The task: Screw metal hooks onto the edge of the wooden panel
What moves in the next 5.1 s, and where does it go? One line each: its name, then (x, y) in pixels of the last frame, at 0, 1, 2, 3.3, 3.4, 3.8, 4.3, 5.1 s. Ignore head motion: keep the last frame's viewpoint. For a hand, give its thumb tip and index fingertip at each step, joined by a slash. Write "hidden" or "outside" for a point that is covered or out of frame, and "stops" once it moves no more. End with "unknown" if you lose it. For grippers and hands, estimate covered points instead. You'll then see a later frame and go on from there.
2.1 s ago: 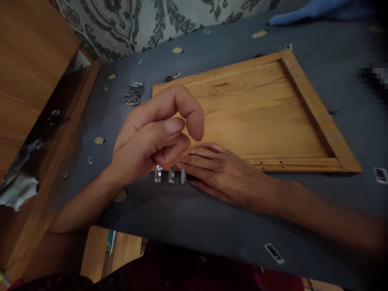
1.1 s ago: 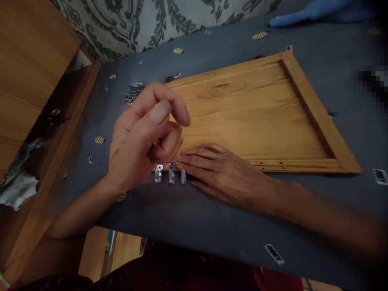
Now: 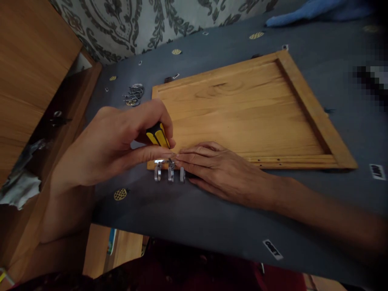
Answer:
yellow and black screwdriver: (161, 141) hidden (158, 140) (159, 143) (160, 143) (158, 141) (158, 140) (152, 143)

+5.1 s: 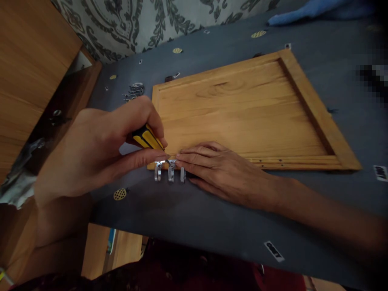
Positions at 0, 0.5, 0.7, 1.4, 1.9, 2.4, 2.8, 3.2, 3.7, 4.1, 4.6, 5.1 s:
yellow and black screwdriver: (152, 142) (156, 142) (157, 142) (160, 143) (160, 141) (147, 139) (150, 143) (152, 145) (155, 148) (157, 148) (166, 148) (160, 147)
left hand: (170, 151)/(161, 140) (175, 151)/(162, 140) (178, 155)/(162, 141) (177, 155)/(166, 140) (181, 154)/(164, 140) (163, 140)/(152, 129) (170, 147)/(160, 139) (172, 155)/(158, 143) (175, 163)/(159, 145) (173, 155)/(175, 150) (175, 157)/(188, 149) (169, 160)/(177, 150)

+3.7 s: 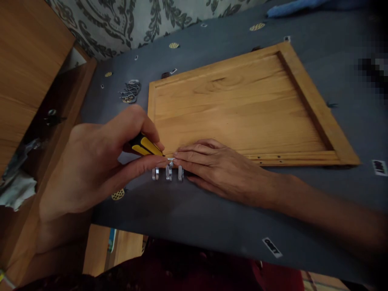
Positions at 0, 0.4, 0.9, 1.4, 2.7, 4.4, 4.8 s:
yellow and black screwdriver: (150, 147) (152, 148) (160, 148) (155, 146) (143, 152) (129, 146) (131, 141)
left hand: (171, 162)/(154, 144) (169, 154)/(170, 149) (170, 156)/(183, 147) (165, 159)/(172, 149) (142, 153)/(155, 146) (121, 152)/(128, 128) (134, 145)/(139, 136)

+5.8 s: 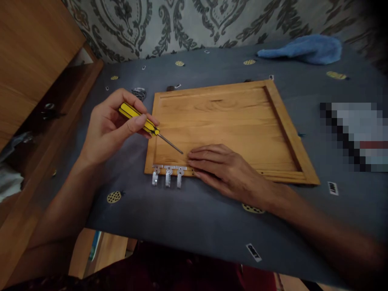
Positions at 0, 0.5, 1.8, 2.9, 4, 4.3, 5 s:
yellow and black screwdriver: (149, 127) (156, 143) (157, 150) (170, 157) hidden hidden (186, 144)
left hand: (149, 118)/(145, 112) (156, 140)/(162, 128) (155, 151)/(168, 137) (175, 161)/(177, 156) (248, 124)/(200, 158) unknown
right hand: (195, 171)/(185, 164) (192, 175)/(184, 170) (190, 177)/(184, 168) (189, 181)/(181, 177) (189, 185)/(182, 181) (189, 186)/(182, 183) (183, 196)/(173, 194)

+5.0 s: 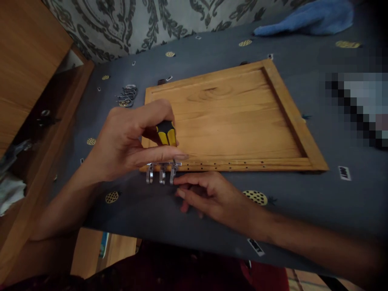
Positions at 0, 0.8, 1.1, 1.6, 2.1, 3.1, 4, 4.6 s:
yellow and black screwdriver: (169, 138) (155, 141) (153, 140) (151, 141) (150, 141) (153, 138) (158, 141) hidden
left hand: (183, 153)/(182, 136) (160, 146)/(173, 128) (157, 145)/(171, 127) (156, 145)/(166, 130) (156, 145)/(164, 132) (158, 146)/(171, 117) (161, 151)/(175, 122) (172, 60)/(153, 128)
right hand: (177, 192)/(167, 191) (176, 192)/(175, 189) (173, 193)/(175, 190) (183, 183)/(177, 178) (186, 177)/(173, 170) (185, 175)/(175, 173) stops

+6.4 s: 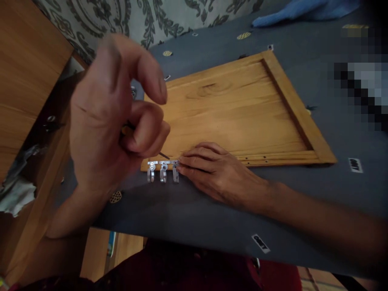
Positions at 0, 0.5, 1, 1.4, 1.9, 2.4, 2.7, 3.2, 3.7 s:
yellow and black screwdriver: (149, 145) (156, 151) (163, 126) (171, 133) stops
small metal screw: hidden hidden hidden hidden hidden hidden hidden (119, 125) (175, 162)
left hand: (123, 66)/(145, 91) (137, 78)/(155, 106) (145, 96)/(149, 98) (159, 106)/(164, 108) (124, 117)/(120, 111) (127, 124)/(123, 118) (127, 127)/(123, 120) (125, 128)/(123, 126) (176, 162)/(175, 161)
right hand: (185, 176)/(176, 172) (186, 176)/(176, 170) (188, 174)/(175, 172) (189, 172)/(169, 172) (190, 171)/(170, 169) (191, 169)/(173, 169) (189, 171)/(171, 170) (186, 176)/(173, 173) (188, 180)/(178, 176)

